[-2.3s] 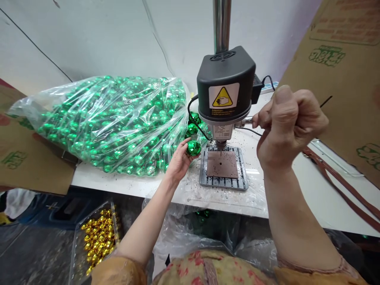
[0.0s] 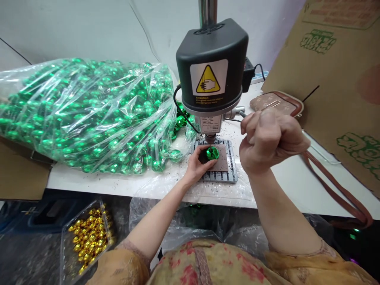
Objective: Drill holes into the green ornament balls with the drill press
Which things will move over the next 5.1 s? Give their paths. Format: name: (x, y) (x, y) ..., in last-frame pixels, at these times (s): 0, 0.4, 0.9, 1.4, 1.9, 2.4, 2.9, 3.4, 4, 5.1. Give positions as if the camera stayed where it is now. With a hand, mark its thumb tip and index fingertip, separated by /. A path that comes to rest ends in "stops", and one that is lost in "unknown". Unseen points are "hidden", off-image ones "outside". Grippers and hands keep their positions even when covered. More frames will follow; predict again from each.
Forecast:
green ornament ball: (212, 154) (212, 153) (212, 155) (205, 216) hidden hidden hidden hidden hidden hidden
green ornament ball: (176, 156) (176, 156) (176, 156) (176, 156) (176, 156) (176, 156) (176, 156) (186, 159) (182, 160) (211, 155)
left hand: (218, 160)/(210, 148) (218, 159)/(210, 147) (217, 159)/(209, 147) (215, 235)/(216, 217) (181, 148)/(184, 146) (171, 137)/(174, 135) (176, 148)/(182, 137) (187, 155)/(191, 147) (187, 159)/(188, 152) (210, 156)/(203, 144)
right hand: (264, 114)/(265, 146) (257, 125)/(262, 151) (266, 102)/(269, 139) (277, 70)/(270, 116) (279, 72)/(268, 116) (279, 76)/(267, 121) (285, 86)/(270, 114) (289, 89)/(273, 114) (281, 84)/(270, 120) (276, 92)/(269, 128)

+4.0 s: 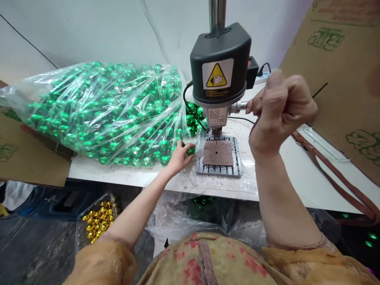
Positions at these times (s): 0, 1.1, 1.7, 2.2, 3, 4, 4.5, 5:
green ornament ball: (190, 149) (218, 141) (223, 140) (223, 140) (220, 138) (220, 139) (212, 203) hidden
left hand: (193, 153)/(194, 147) (216, 150)/(209, 140) (222, 151)/(215, 140) (222, 152)/(216, 142) (223, 152)/(216, 142) (221, 152)/(213, 143) (211, 208)/(217, 203) (192, 132)/(194, 126)
right hand: (275, 76)/(270, 110) (272, 83)/(269, 116) (271, 80)/(268, 118) (269, 53)/(275, 94) (264, 104)/(262, 133) (266, 70)/(268, 110) (273, 58)/(271, 100) (273, 63)/(270, 103)

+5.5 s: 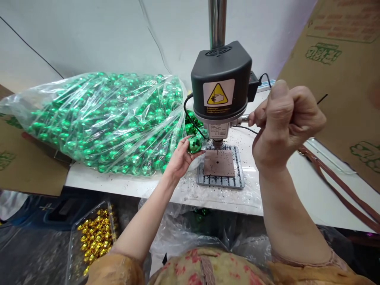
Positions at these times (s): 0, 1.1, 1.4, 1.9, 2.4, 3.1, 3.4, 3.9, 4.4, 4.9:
green ornament ball: (194, 145) (216, 154) (217, 155) (219, 158) (219, 157) (219, 159) (219, 158) (217, 182) hidden hidden
left hand: (190, 139)/(191, 137) (219, 160)/(212, 148) (221, 162)/(214, 149) (224, 163)/(217, 153) (224, 163)/(217, 153) (224, 163)/(217, 153) (225, 163)/(216, 153) (225, 188)/(216, 176) (197, 169)/(203, 164) (191, 131)/(191, 124)
right hand: (276, 86)/(275, 123) (278, 89)/(272, 124) (279, 90)/(273, 123) (277, 88)/(274, 124) (273, 110)/(269, 141) (263, 131)/(267, 155) (258, 139)/(265, 160) (277, 78)/(274, 117) (278, 84)/(275, 122) (277, 87)/(272, 124)

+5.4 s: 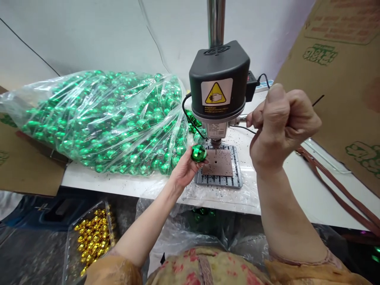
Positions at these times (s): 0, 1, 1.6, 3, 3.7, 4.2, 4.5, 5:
green ornament ball: (199, 154) (211, 157) (217, 158) (217, 159) (212, 221) hidden hidden hidden
green ornament ball: hidden hidden hidden hidden hidden hidden (185, 136) (207, 159)
left hand: (191, 142)/(199, 146) (216, 161)/(211, 151) (222, 164)/(215, 152) (222, 164)/(215, 152) (214, 224)/(218, 208) unknown
right hand: (274, 89)/(270, 125) (275, 92)/(269, 129) (274, 78)/(273, 118) (256, 138)/(263, 160) (274, 81)/(273, 119) (276, 85)/(272, 122) (277, 87)/(271, 124) (274, 88)/(271, 122)

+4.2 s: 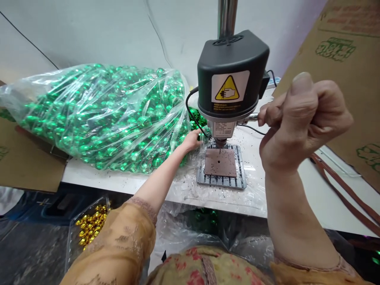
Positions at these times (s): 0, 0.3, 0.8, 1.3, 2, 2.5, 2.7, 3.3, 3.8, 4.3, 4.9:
drill press feed lever: (258, 117) (259, 117) (261, 119) (265, 118) (264, 119) (261, 122) (261, 123) (260, 127) (262, 117) (260, 116) (263, 117)
green ornament ball: hidden (187, 134) (210, 159) (214, 156) (220, 157) (221, 157) (221, 157) (221, 158) (223, 189) hidden hidden
green ornament ball: hidden hidden hidden hidden hidden hidden hidden hidden hidden (192, 133) (206, 158)
right hand: (301, 79)/(290, 122) (302, 81)/(288, 124) (299, 82)/(288, 122) (298, 83)/(288, 125) (295, 89)/(285, 131) (285, 121)/(280, 151) (281, 127)/(278, 154) (269, 138)/(275, 162) (302, 59)/(298, 109) (303, 70)/(288, 117) (303, 73)/(289, 118)

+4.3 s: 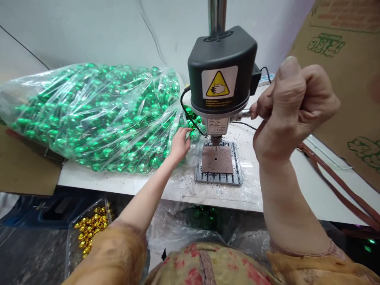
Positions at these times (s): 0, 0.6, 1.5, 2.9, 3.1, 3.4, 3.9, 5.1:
drill press feed lever: (251, 112) (253, 112) (259, 112) (253, 118) (253, 119) (252, 121) (253, 114) (251, 112)
green ornament ball: (188, 131) (203, 155) (214, 154) (217, 155) (217, 155) (217, 155) (217, 197) hidden
left hand: (191, 138)/(194, 134) (206, 159)/(202, 144) (219, 159)/(215, 146) (223, 161)/(215, 147) (223, 161)/(215, 148) (222, 162)/(215, 148) (225, 204)/(221, 188) (200, 147)/(197, 142)
right hand: (289, 64)/(278, 112) (289, 67)/(278, 112) (291, 69)/(279, 112) (269, 124)/(269, 149) (266, 126)/(268, 152) (260, 136)/(265, 157) (291, 55)/(286, 103) (287, 72)/(277, 117)

